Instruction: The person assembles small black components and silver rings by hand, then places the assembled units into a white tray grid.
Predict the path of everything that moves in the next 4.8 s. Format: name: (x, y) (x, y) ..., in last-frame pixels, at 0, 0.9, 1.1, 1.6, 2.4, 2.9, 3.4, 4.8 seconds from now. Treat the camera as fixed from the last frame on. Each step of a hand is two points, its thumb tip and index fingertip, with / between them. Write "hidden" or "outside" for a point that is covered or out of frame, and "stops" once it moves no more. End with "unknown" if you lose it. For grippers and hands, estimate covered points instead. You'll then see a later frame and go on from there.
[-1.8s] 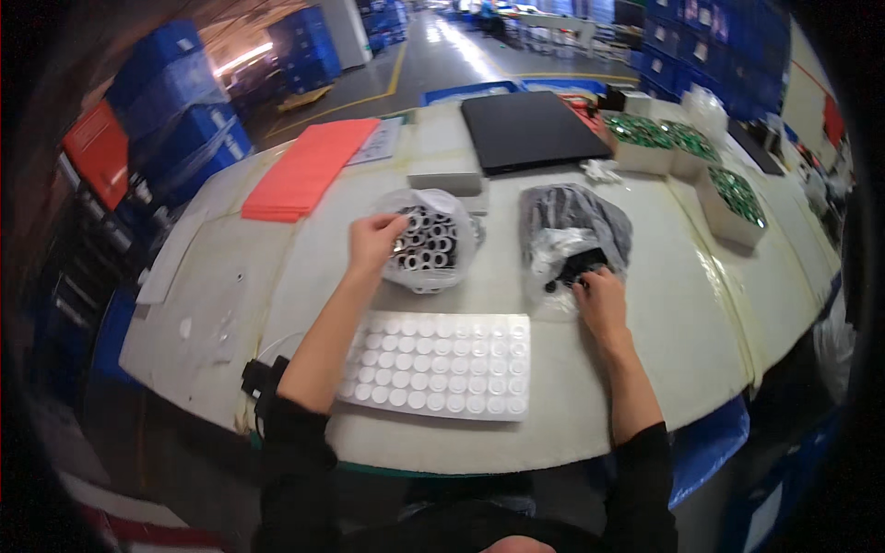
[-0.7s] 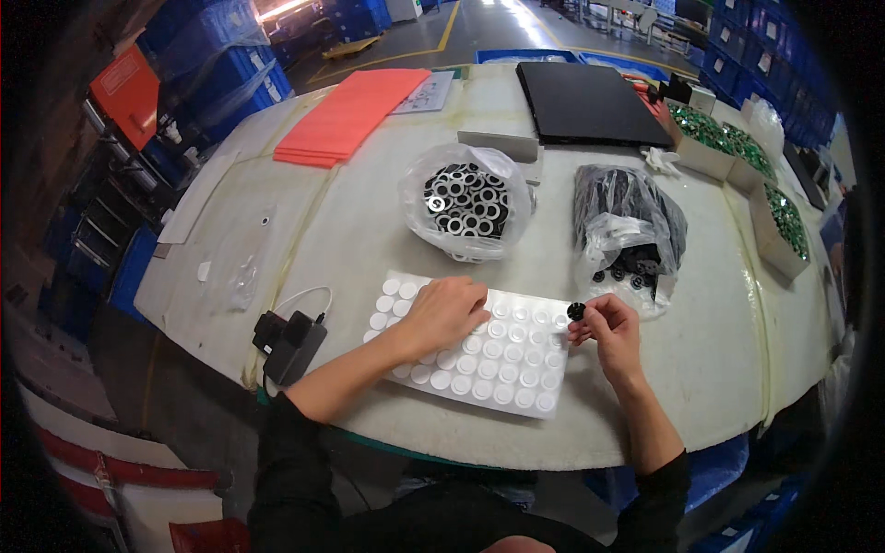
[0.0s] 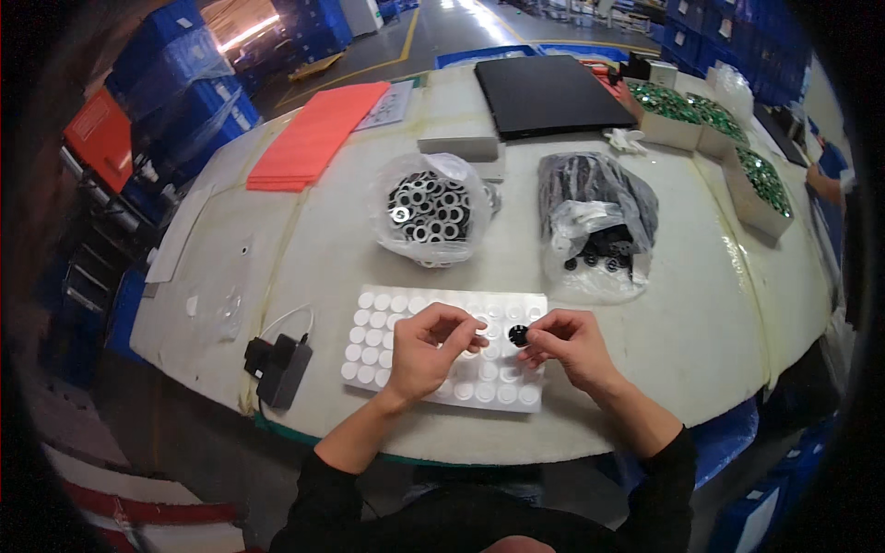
small black plastic disc: (519, 335) (515, 345) (517, 355) (514, 374) (425, 202) hidden hidden hidden
small black plastic disc: hidden hidden hidden hidden hidden (596, 260) (554, 295) (507, 342)
white adhesive ring: (483, 332) (515, 345) (517, 355) (514, 377) (425, 202) hidden hidden hidden
left hand: (474, 325)/(473, 320) (506, 335)/(505, 330) (504, 355)/(506, 346) (512, 369)/(516, 358) (424, 210)/(423, 198) (442, 226)/(439, 225) (427, 394)/(427, 375) (478, 350)/(477, 341)
right hand: (532, 333)/(530, 335) (525, 346)/(519, 343) (524, 352)/(522, 352) (519, 381)/(523, 378) (604, 254)/(609, 243) (604, 267)/(605, 254) (558, 302)/(558, 289) (522, 341)/(512, 341)

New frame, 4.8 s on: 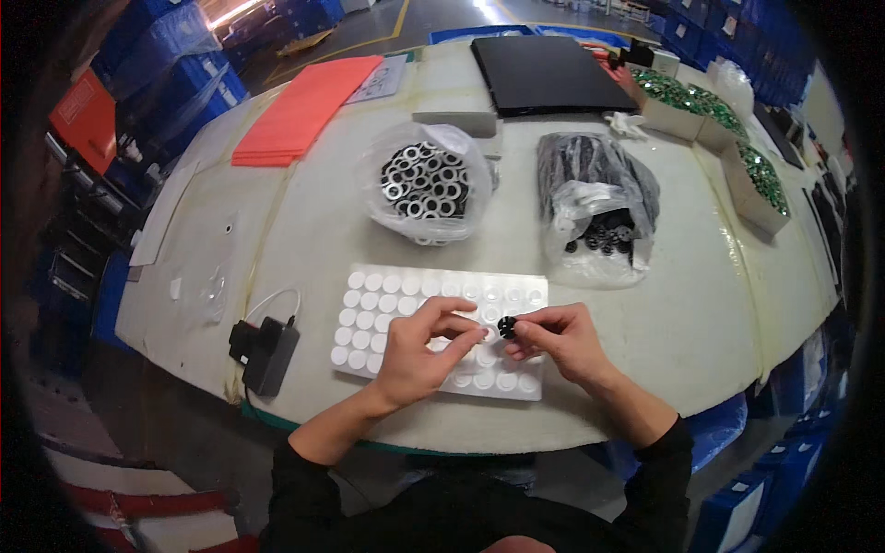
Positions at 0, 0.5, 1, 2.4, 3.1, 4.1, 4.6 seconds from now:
small black plastic disc: (506, 326) (509, 327) hidden (514, 344) (516, 357) hidden hidden
white adhesive ring: (488, 335) (506, 333) hidden (515, 342) (515, 357) hidden hidden
left hand: (478, 334)/(476, 326) (501, 328)/(501, 319) (515, 334)/(509, 326) (502, 347)/(509, 335) (518, 366)/(526, 347) (430, 199)/(427, 191) (385, 186)/(386, 178)
right hand: (521, 325)/(511, 324) (522, 325)/(507, 325) (523, 340)/(515, 332) (523, 346)/(525, 338) (525, 352)/(531, 354) (580, 248)/(583, 243) (583, 256)/(581, 249)

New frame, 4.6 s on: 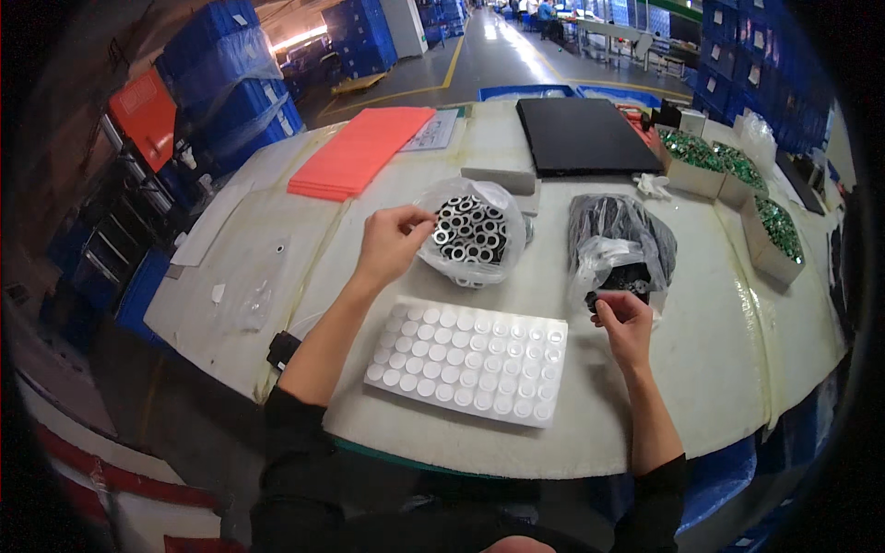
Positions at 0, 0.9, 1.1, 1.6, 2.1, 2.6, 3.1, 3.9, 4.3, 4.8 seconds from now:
small black plastic disc: (592, 299) (552, 337) (552, 337) (551, 338) (552, 338) (552, 339) (548, 342) (522, 351) (498, 332) (494, 345)
white adhesive ring: hidden hidden hidden hidden hidden hidden hidden (442, 348) (497, 331) (495, 348)
left hand: (429, 228)/(431, 221) (470, 366)/(463, 360) (472, 364)/(469, 359) (466, 358)/(465, 352) (444, 327)/(440, 316) (439, 405)/(438, 388) (446, 386)/(441, 376) (438, 338)/(434, 338) (485, 335)/(484, 329) (488, 350)/(484, 345)
right hand: (600, 303)/(598, 297) (558, 344)/(558, 334) (559, 343)/(558, 333) (558, 344)/(556, 336) (558, 344)/(557, 336) (557, 345)/(556, 336) (555, 346)/(554, 339) (531, 351)/(531, 348) (511, 336)/(505, 332) (508, 349)/(501, 344)

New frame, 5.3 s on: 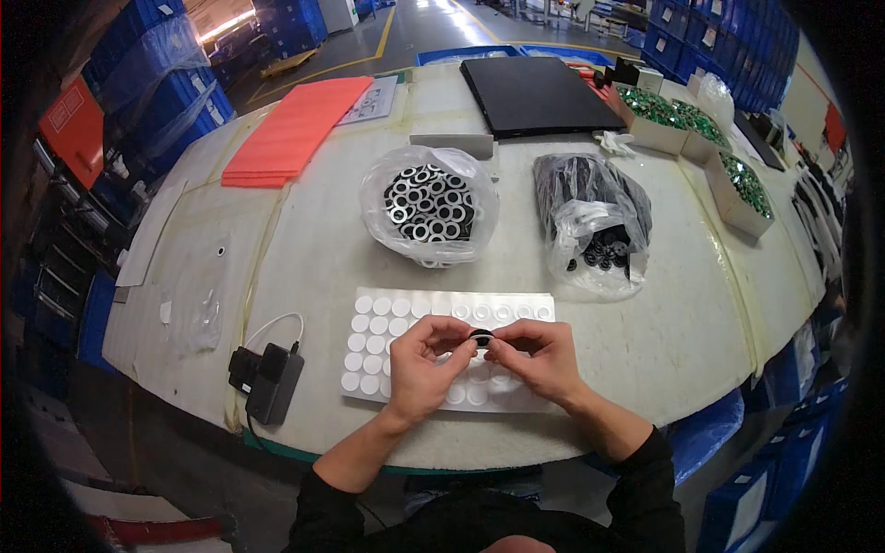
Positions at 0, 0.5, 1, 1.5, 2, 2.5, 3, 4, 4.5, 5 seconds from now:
small black plastic disc: (481, 336) (488, 345) (482, 363) (454, 322) (427, 282) hidden hidden (510, 334) stops
white adhesive ring: (481, 339) (488, 345) (482, 363) (454, 322) (427, 282) hidden hidden hidden hidden hidden
left hand: (472, 341)/(469, 328) (475, 344)/(477, 333) (476, 355)/(482, 347) (476, 362)/(485, 346) (423, 281)/(421, 275) (415, 172)/(411, 172) (413, 179)/(409, 177) (504, 338)/(507, 324) (499, 341)/(501, 336) (503, 344)/(503, 340)
right hand: (494, 345)/(490, 339) (496, 354)/(499, 348) (493, 363)/(498, 368) (497, 342)/(507, 343) (572, 269)/(576, 260) (574, 268)/(583, 259) (571, 268)/(577, 254) (523, 334)/(514, 322) (514, 343)/(514, 337) (517, 336)/(515, 341)

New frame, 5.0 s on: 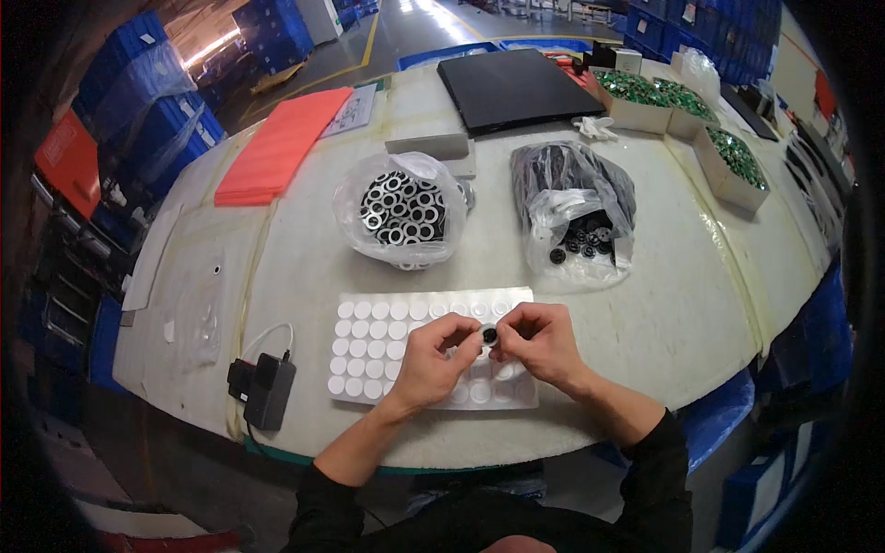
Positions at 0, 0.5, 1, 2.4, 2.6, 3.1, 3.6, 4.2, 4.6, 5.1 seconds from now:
small black plastic disc: (489, 335) (492, 346) (482, 337) (477, 339) (476, 332) (478, 334) (455, 309) (425, 261) (435, 257) (374, 219)
left hand: (481, 341)/(481, 337) (484, 352)/(492, 336) (470, 333)/(480, 331) (475, 343)/(480, 335) (470, 339)/(477, 328) (466, 330)/(476, 324) (442, 307)/(449, 302) (416, 263)/(423, 256) (419, 248)/(425, 250) (360, 214)/(357, 212)
right hand: (494, 332)/(493, 337) (494, 330)/(493, 327) (492, 331)/(484, 323) (488, 333)/(482, 327) (487, 330)/(478, 321) (489, 327)/(480, 320) (562, 252)/(549, 257) (590, 235)/(589, 242) (562, 252)/(559, 257) (571, 260)/(577, 246)

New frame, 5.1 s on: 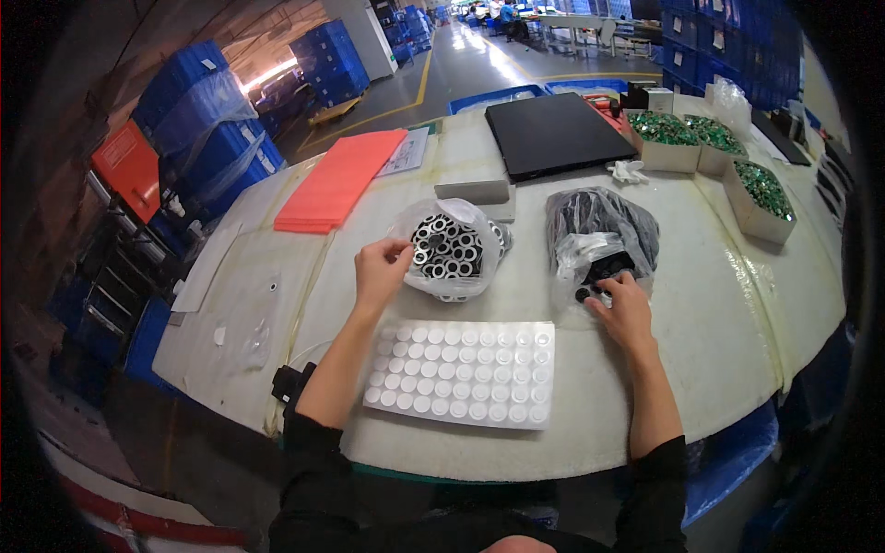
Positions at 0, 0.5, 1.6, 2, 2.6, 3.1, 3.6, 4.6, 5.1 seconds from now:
small black plastic disc: (582, 294) (578, 294) (584, 298) (588, 284) (531, 332) (513, 352) (506, 355) (506, 364) (508, 367)
white adhesive ring: hidden hidden hidden hidden hidden (446, 372) (493, 356) (508, 366) (509, 370)
left hand: (407, 249)/(405, 248) (421, 250)/(422, 240) (404, 239)/(398, 241) (428, 384)/(429, 376) (450, 380)/(440, 375) (438, 375)/(434, 372) (476, 358)/(478, 353) (496, 367)/(500, 356) (499, 377)/(506, 360)
right hand: (596, 298)/(602, 286) (580, 302)/(585, 288) (581, 303)/(589, 290) (594, 291)/(596, 285) (544, 333)/(545, 328) (526, 353)/(525, 347) (522, 354)/(517, 354) (518, 366)/(513, 364) (517, 370)/(516, 370)

